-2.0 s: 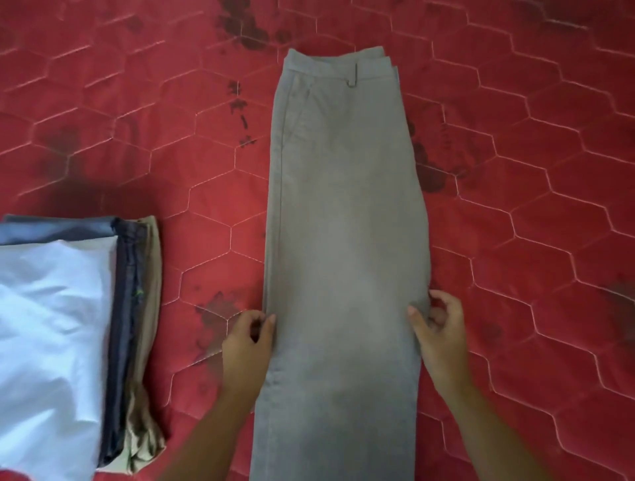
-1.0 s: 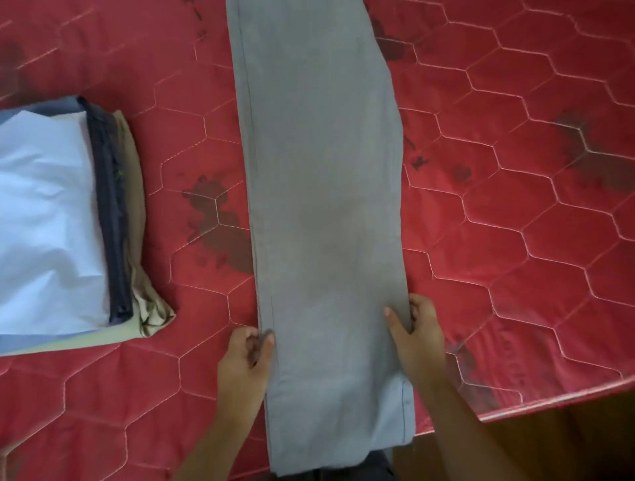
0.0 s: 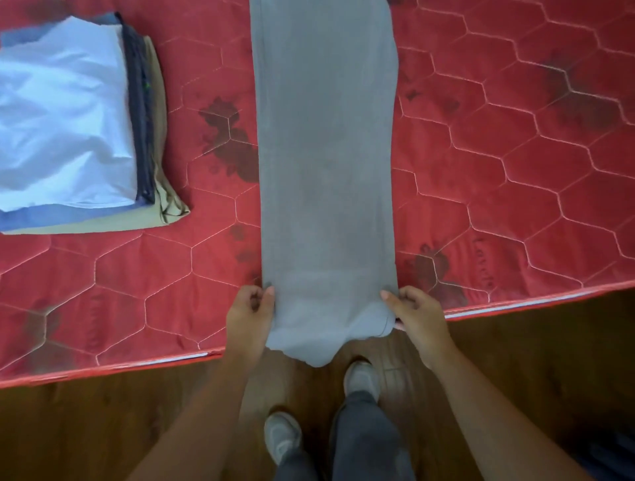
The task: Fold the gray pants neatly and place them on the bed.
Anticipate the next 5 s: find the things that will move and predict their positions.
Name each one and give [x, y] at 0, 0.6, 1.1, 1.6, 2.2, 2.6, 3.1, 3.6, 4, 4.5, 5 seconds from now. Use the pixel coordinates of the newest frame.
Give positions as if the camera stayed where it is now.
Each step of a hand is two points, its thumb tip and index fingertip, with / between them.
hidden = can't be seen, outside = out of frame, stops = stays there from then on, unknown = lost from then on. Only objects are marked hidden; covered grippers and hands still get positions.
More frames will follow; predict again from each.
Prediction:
gray pants: [327, 144] [329, 176] [328, 179] [324, 200] [329, 196] [332, 161] [329, 155] [329, 150] [329, 150] [329, 150] [327, 142]
left hand: [270, 287]/[271, 300] [280, 394]/[278, 399] [269, 423]/[264, 446] outside outside [271, 351]/[264, 315] [264, 151]/[263, 144] [287, 157]/[287, 141] [287, 221]/[282, 198] [289, 280]/[285, 253] [268, 274]/[272, 259]
right hand: [382, 293]/[389, 310] [377, 384]/[374, 380] [392, 410]/[396, 433] outside outside [423, 339]/[439, 301] [373, 142]/[377, 134] [341, 156]/[346, 131] [366, 210]/[365, 186] [355, 270]/[359, 243] [373, 271]/[383, 246]

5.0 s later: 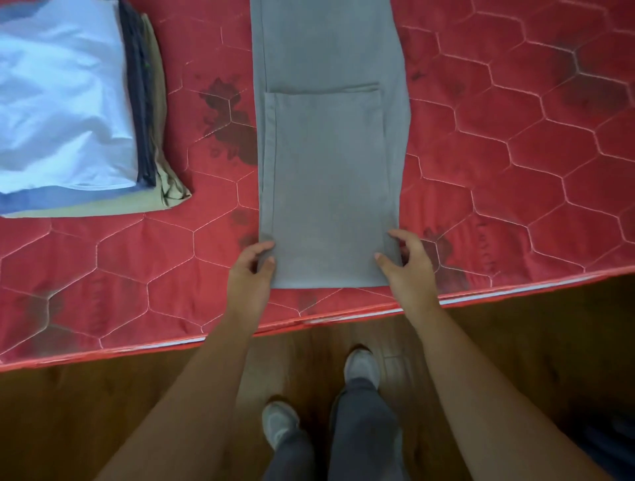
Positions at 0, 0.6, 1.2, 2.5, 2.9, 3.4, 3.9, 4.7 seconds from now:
gray pants: [329, 124] [338, 219] [340, 195] [337, 107] [334, 100] [336, 87] [336, 87] [320, 111]
left hand: [271, 257]/[275, 241] [261, 392]/[265, 383] [238, 343]/[243, 312] [265, 34]/[265, 40] [264, 31]/[251, 42] [293, 67]/[281, 43] [309, 161]/[302, 138] [267, 127]/[260, 96]
right hand: [376, 253]/[386, 228] [413, 402]/[417, 392] [442, 368]/[474, 324] [371, 23]/[375, 21] [366, 27]/[382, 20] [366, 69]/[367, 47] [363, 166]/[362, 140] [365, 129]/[378, 94]

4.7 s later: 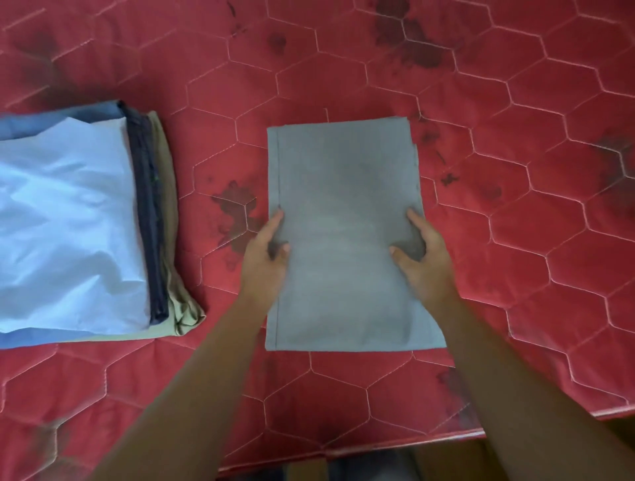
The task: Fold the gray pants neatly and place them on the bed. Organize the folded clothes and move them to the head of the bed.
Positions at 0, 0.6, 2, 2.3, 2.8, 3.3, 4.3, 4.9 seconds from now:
gray pants: [345, 236] [297, 235] [297, 235] [297, 235] [297, 235] hidden hidden hidden
stack of folded clothes with white top: [79, 228] [79, 228] [90, 231] [69, 212] [235, 204] [301, 246] [303, 245] [307, 246]
left hand: [287, 244]/[279, 209] [119, 242]/[129, 225] outside outside [139, 198]/[75, 124] [240, 256]/[213, 218] [242, 250]/[203, 212] [231, 242]/[201, 216]
right hand: [392, 247]/[407, 208] [273, 247]/[288, 210] [117, 224]/[141, 166] [106, 192]/[132, 125] [293, 198]/[332, 107] [349, 251]/[383, 195] [357, 233]/[390, 183] [355, 243]/[373, 210]

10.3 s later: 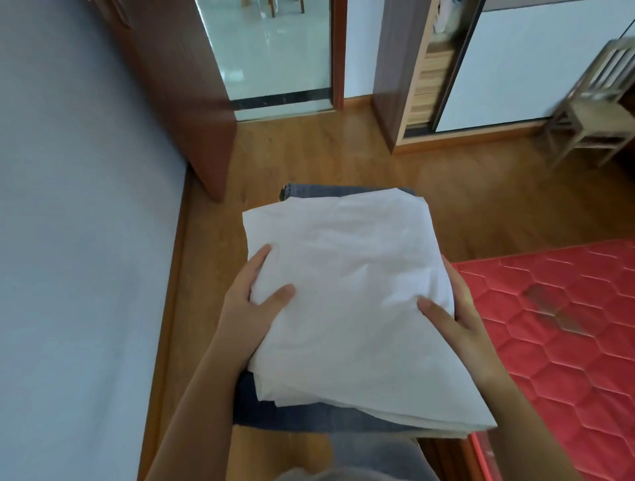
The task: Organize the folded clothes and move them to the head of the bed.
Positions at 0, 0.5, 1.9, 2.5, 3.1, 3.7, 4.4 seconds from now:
stack of folded clothes with white top: [352, 307] [390, 122] outside outside outside outside outside
left hand: [289, 278]/[269, 237] [353, 107]/[346, 82] outside outside outside outside outside
right hand: [423, 296]/[439, 251] [439, 117]/[455, 89] outside outside outside outside outside

